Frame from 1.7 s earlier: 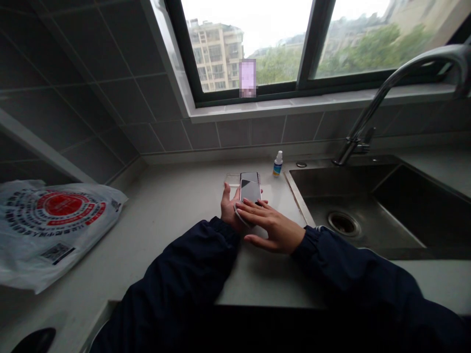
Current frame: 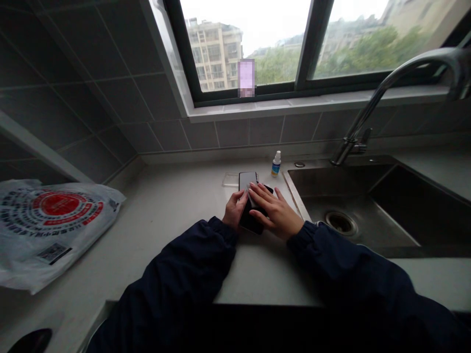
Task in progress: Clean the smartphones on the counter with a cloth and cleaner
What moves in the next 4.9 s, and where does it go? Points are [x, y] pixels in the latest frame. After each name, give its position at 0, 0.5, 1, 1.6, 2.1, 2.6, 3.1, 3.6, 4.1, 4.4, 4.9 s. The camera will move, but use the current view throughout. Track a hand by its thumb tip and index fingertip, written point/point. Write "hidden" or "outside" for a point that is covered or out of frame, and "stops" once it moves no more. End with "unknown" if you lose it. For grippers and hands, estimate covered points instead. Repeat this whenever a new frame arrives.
pink smartphone: hidden [254, 209] [251, 205] [249, 202] [248, 200] [245, 199] [245, 199] [244, 198] [239, 196] [238, 195] [250, 203]
small gray cleaning cloth: [251, 191] [258, 188] [259, 190] [251, 196] [240, 205] [237, 213] [243, 210] [251, 200] [243, 208] [241, 206] [246, 198]
right hand: [252, 211]/[246, 189] [256, 205]/[253, 182] [256, 205]/[253, 183] [249, 219]/[244, 195] [243, 241]/[233, 211] [245, 243]/[230, 221] [250, 226]/[236, 218] [253, 215]/[244, 207] [249, 232]/[239, 215] [247, 238]/[237, 208] [245, 233]/[240, 200]

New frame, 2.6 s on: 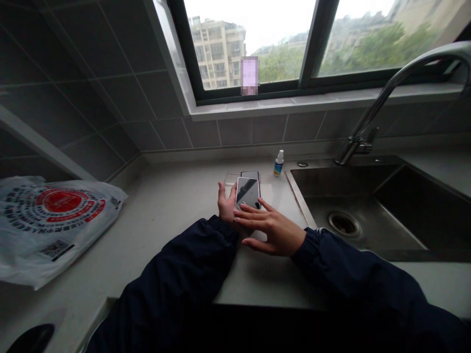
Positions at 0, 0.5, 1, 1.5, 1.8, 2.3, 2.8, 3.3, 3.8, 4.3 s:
pink smartphone: [247, 198] [246, 199] [245, 197] [240, 196] [239, 195] [252, 203] [261, 214] [257, 206] stops
small gray cleaning cloth: [238, 213] [245, 210] [252, 199] [245, 208] [243, 205] [248, 197] [257, 187] [263, 186] [260, 186] [252, 193]
left hand: [220, 182]/[245, 180] [222, 181]/[248, 179] [221, 181]/[245, 178] [217, 181]/[241, 178] [216, 181]/[239, 178] [229, 182]/[252, 179] [244, 185]/[265, 180] [237, 182]/[259, 179] stops
right hand: [246, 243]/[231, 221] [251, 227]/[238, 218] [255, 215]/[246, 207] [251, 232]/[240, 214] [248, 238]/[238, 208] [246, 233]/[241, 199] [254, 209]/[255, 180] [258, 203]/[259, 178] [252, 212]/[256, 181] [247, 222]/[248, 188]

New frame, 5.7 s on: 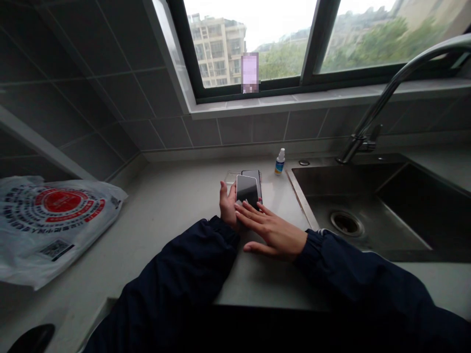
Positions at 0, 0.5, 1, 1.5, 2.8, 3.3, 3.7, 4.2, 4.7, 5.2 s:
pink smartphone: [247, 197] [261, 212] [262, 211] [256, 204] [249, 199] [245, 195] [252, 201] [246, 197] [255, 205] [256, 204]
small gray cleaning cloth: [241, 206] [259, 186] [264, 185] [268, 183] [254, 192] [245, 206] [266, 184] [245, 209] [264, 186] [242, 207]
left hand: [222, 181]/[245, 179] [240, 185]/[264, 180] [242, 185]/[266, 183] [229, 183]/[260, 180] [226, 181]/[253, 179] [223, 182]/[244, 178] [232, 182]/[253, 179] [227, 182]/[245, 179] [242, 184]/[260, 181] [236, 181]/[258, 182]
right hand: [243, 250]/[233, 214] [255, 209]/[254, 182] [264, 199]/[261, 176] [270, 191]/[264, 178] [259, 211]/[248, 193] [259, 225]/[242, 210] [265, 194]/[261, 180] [253, 225]/[239, 213] [261, 200]/[260, 181] [247, 237]/[237, 209]

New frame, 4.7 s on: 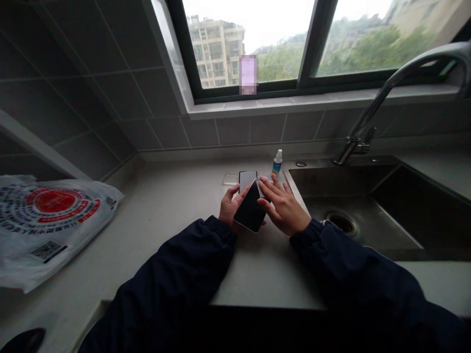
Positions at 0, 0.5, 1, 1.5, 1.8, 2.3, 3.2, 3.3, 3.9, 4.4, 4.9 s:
pink smartphone: [252, 206] [254, 204] [256, 212] [260, 218] [260, 219] [259, 216] [255, 207] [253, 205] [254, 206] [259, 218] [258, 216]
small gray cleaning cloth: [261, 186] [239, 207] [259, 189] [264, 192] [268, 191] [262, 193] [244, 213] [243, 215] [244, 207] [261, 197] [263, 192]
left hand: [240, 185]/[258, 181] [234, 182]/[256, 182] [240, 185]/[263, 185] [241, 185]/[268, 189] [244, 186]/[271, 191] [239, 186]/[269, 190] [234, 184]/[261, 185] [233, 184]/[264, 189] [234, 184]/[267, 188] [247, 187]/[272, 193] [253, 190]/[272, 193]
right hand: [259, 200]/[257, 182] [245, 237]/[234, 210] [257, 202]/[252, 184] [260, 198]/[258, 185] [263, 195]/[263, 187] [259, 200]/[257, 191] [242, 233]/[238, 217] [241, 237]/[238, 221] [247, 226]/[240, 215] [258, 201]/[256, 192] [267, 191]/[264, 181]

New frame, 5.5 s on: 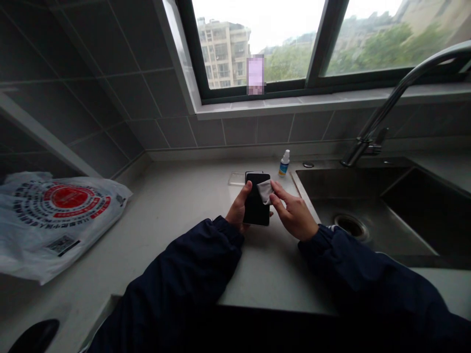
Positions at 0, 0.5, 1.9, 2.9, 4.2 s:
pink smartphone: [258, 199] [250, 196] [245, 194] [244, 195] [248, 196]
small gray cleaning cloth: [266, 191] [258, 199] [256, 205] [259, 207] [260, 210]
left hand: [250, 182]/[266, 184] [244, 181]/[259, 183] [231, 181]/[249, 177] [228, 181]/[248, 178] [231, 183]/[254, 182]
right hand: [272, 195]/[269, 180] [263, 205]/[258, 189] [258, 216]/[256, 200] [257, 216]/[253, 203] [255, 218]/[259, 210]

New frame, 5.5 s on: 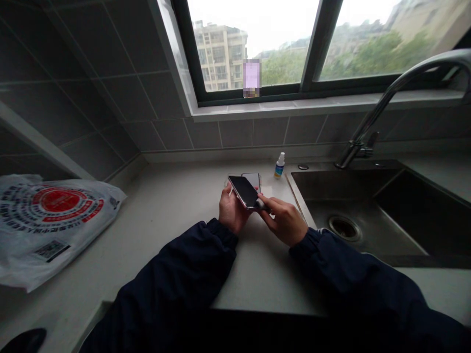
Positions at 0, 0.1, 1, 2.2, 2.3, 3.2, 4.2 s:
pink smartphone: [245, 192] [249, 187] [246, 189] [250, 190] [253, 193] [261, 207] [260, 204]
small gray cleaning cloth: [261, 204] [265, 199] hidden [274, 192] [274, 192] [277, 192] [268, 180]
left hand: [230, 182]/[250, 181] [236, 182]/[247, 181] [262, 203]/[255, 179] [241, 184]/[260, 190] [241, 183]/[265, 192] [244, 188]/[279, 211] [242, 190]/[277, 202]

